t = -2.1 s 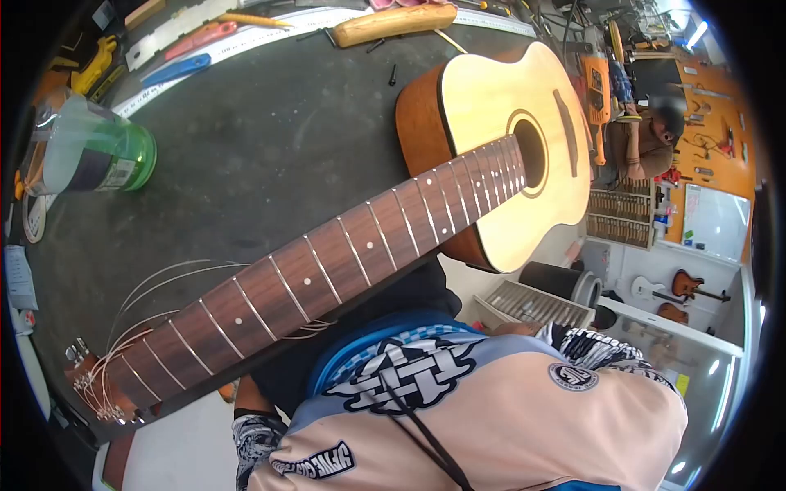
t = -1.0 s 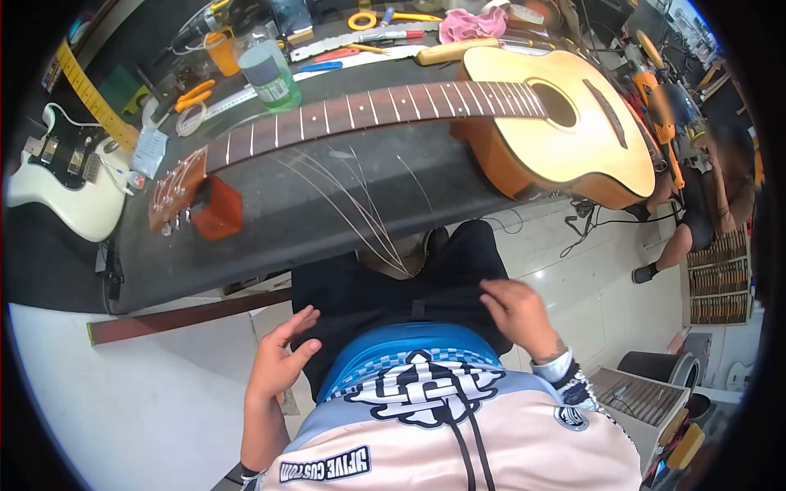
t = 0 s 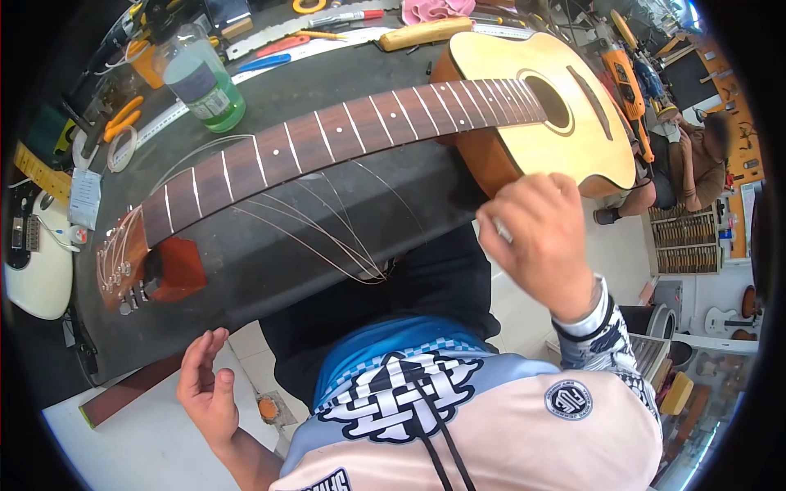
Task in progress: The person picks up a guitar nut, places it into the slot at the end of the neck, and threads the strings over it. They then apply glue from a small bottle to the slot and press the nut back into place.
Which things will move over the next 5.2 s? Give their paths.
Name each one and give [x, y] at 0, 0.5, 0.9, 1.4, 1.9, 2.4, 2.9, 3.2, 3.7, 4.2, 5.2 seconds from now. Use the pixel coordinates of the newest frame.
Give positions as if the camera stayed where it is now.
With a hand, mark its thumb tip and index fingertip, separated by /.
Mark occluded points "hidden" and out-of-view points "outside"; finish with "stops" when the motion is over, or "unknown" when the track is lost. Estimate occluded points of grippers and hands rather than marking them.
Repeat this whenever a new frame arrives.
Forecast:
left hand: [227, 372]/[207, 332] [154, 351]/[115, 327] [149, 286]/[106, 221] [134, 233]/[130, 194] [142, 227]/[140, 211] [139, 222]/[140, 211] [130, 243]/[131, 215] [131, 235]/[133, 209] [136, 237]/[136, 214] [136, 132]/[143, 120] [153, 102]/[150, 102]
right hand: [488, 218]/[497, 217] [439, 307]/[433, 289] [445, 296]/[440, 271] [523, 119]/[494, 68] [450, 22]/[423, 2] [416, 2]/outside [363, 13]/outside [344, 19]/[320, 4] [255, 20]/[235, 22] [580, 16]/outside [651, 161]/[647, 144]

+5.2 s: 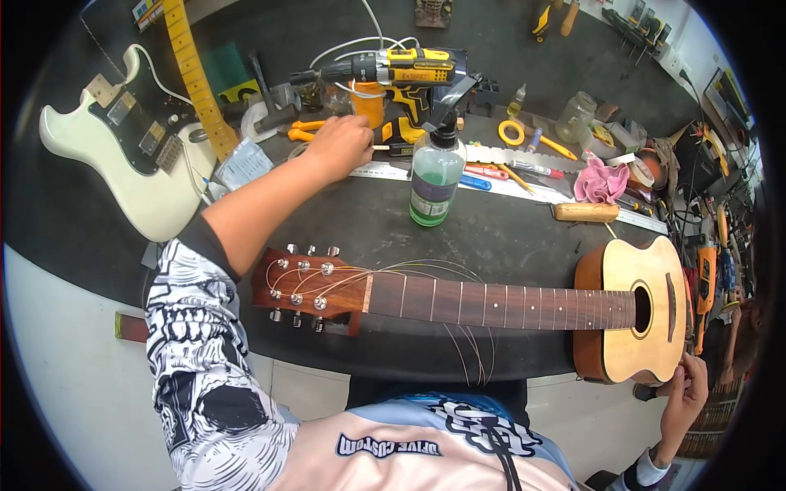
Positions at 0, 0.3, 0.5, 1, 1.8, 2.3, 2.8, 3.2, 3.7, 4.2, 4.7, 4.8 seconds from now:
cream guitar nut: [379, 147] [367, 154] [389, 252] [375, 435] [379, 364] [378, 375] [428, 349] [424, 310] [385, 295] [387, 299] hidden hidden
bunch of loose guitar strings: [376, 271] [376, 271] [376, 271] [376, 271] [376, 271] [376, 271] [376, 271] [374, 264] [369, 264] [372, 338] [369, 341] [367, 341]
left hand: [367, 150]/[363, 146] [343, 161]/[341, 152] [357, 256]/[348, 246] [346, 437]/[340, 425] [372, 384]/[360, 360] [369, 390]/[363, 368] [341, 298]/[350, 246] [348, 270]/[361, 260] [343, 269]/[348, 264] [346, 271]/[348, 271] [345, 287]/[351, 285] [344, 289]/[347, 286]
right hand: [682, 370]/[684, 358] [655, 370]/[664, 352] [561, 384]/[576, 373] [398, 429]/[393, 442] [372, 387]/[382, 380] [362, 405]/[370, 357] [409, 384]/[416, 348] [403, 342]/[411, 313] [375, 320]/[363, 296] [380, 315]/[360, 294] [376, 321]/[353, 307] [380, 322]/[357, 307]

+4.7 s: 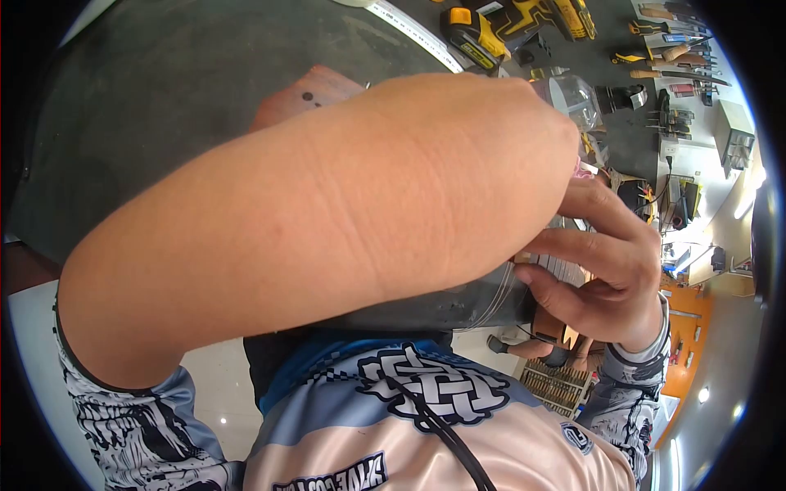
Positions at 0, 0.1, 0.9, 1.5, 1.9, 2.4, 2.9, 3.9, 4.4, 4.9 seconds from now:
bunch of loose guitar strings: [500, 295] [492, 294] [468, 307] hidden hidden hidden hidden hidden hidden [530, 305]
left hand: [502, 194]/[490, 190] [497, 196]/[484, 189] [493, 213]/[500, 187] [496, 179]/[511, 161] [490, 198]/[504, 175] [483, 215]/[495, 187] [463, 215]/[474, 187] [479, 205]/[483, 185] [512, 192]/[508, 178] [555, 186]/[544, 183]
right hand: [531, 265]/[533, 240] [528, 266]/[525, 239] [548, 267]/[514, 243] [537, 253]/[552, 224] [544, 261]/[538, 217] [528, 264]/[513, 226] [517, 268]/[507, 228] [532, 260]/[547, 174] [537, 254]/[557, 169] [551, 269]/[602, 206]

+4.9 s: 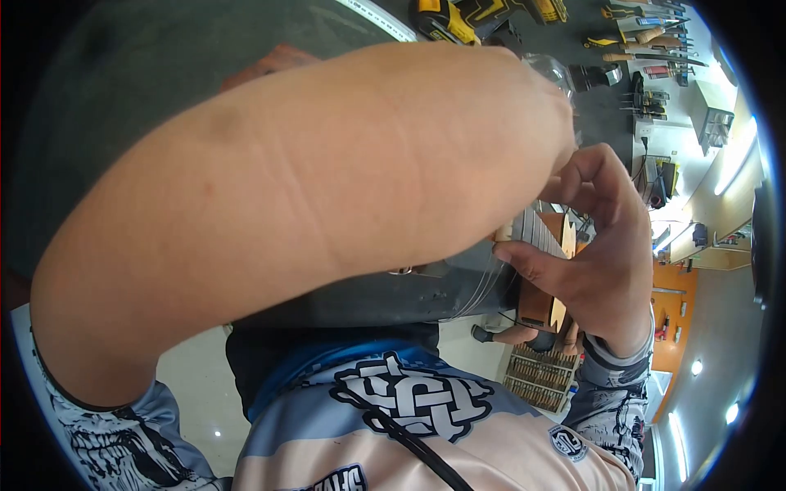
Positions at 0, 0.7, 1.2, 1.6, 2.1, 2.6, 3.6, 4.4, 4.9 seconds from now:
cream guitar nut: [504, 230] [526, 217] [508, 213] [469, 201] [474, 203] [491, 199] [478, 200] [504, 181] [515, 187]
bunch of loose guitar strings: [483, 291] [502, 170] [469, 185] [483, 172] [485, 171] [463, 169] [475, 169] [490, 148] [478, 169]
left hand: [497, 171]/[488, 169] [517, 206]/[515, 185] [473, 219]/[497, 186] [438, 209]/[475, 180] [442, 212]/[481, 186] [445, 242]/[485, 221] [448, 239]/[470, 234] [476, 208]/[509, 190] [478, 230]/[513, 199]
right hand: [503, 255]/[553, 188] [519, 245]/[572, 186] [509, 246]/[562, 187] [508, 243]/[543, 192] [520, 180]/[511, 167] [480, 177]/[487, 177] [476, 171]/[497, 176] [509, 152]/[518, 164] [575, 242]/[596, 225]

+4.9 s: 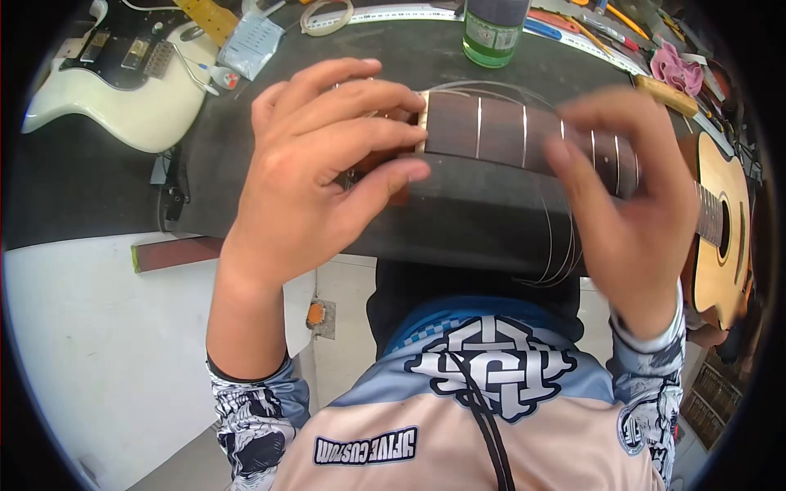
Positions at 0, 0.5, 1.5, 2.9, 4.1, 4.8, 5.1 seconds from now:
cream guitar nut: [422, 122] [420, 145] [427, 147] [411, 142] [428, 141] stops
left hand: [396, 171]/[403, 136] [405, 194]/[407, 164] [420, 203]/[396, 129] [419, 183]/[406, 152] [400, 177]/[411, 149] [406, 183]/[409, 152] [412, 182]/[422, 145]
right hand: [556, 152]/[572, 117] [599, 272]/[603, 267] [600, 265]/[613, 257] [593, 254]/[603, 248] [609, 170]/[609, 143] [599, 167]/[595, 144] [591, 163]/[598, 128]

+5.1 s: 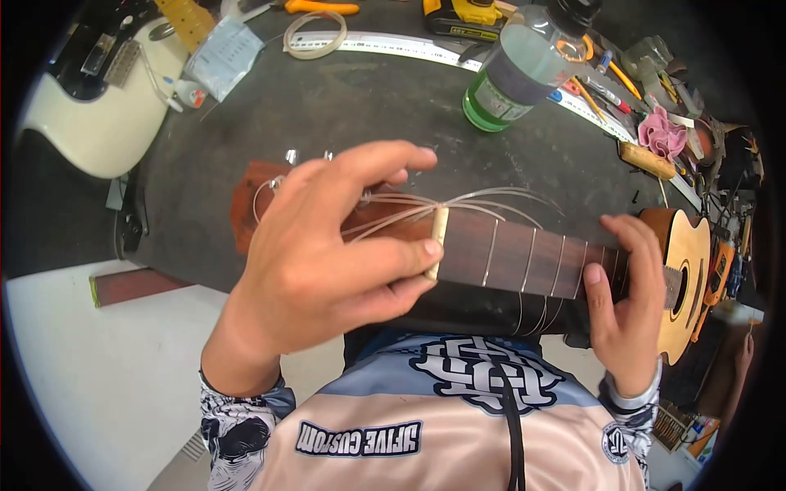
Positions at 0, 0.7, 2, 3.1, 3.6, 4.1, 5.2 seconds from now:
cream guitar nut: [437, 241] [442, 225] [470, 196] [452, 224] [454, 224] [452, 220] [460, 210]
bunch of loose guitar strings: [442, 205] [460, 208] [458, 176] [439, 195] [443, 192] stops
left hand: [410, 276]/[432, 248] [418, 269]/[426, 240] [455, 243]/[449, 222] [438, 276]/[430, 247] [438, 274]/[435, 251] [437, 275]/[427, 257] [439, 268]/[439, 241]
right hand: [595, 263]/[609, 225] [466, 199]/[471, 212] [485, 188]/[471, 182] [471, 195]/[448, 192] [474, 198]/[451, 196] [465, 190]/[443, 188] [444, 205]/[466, 134]

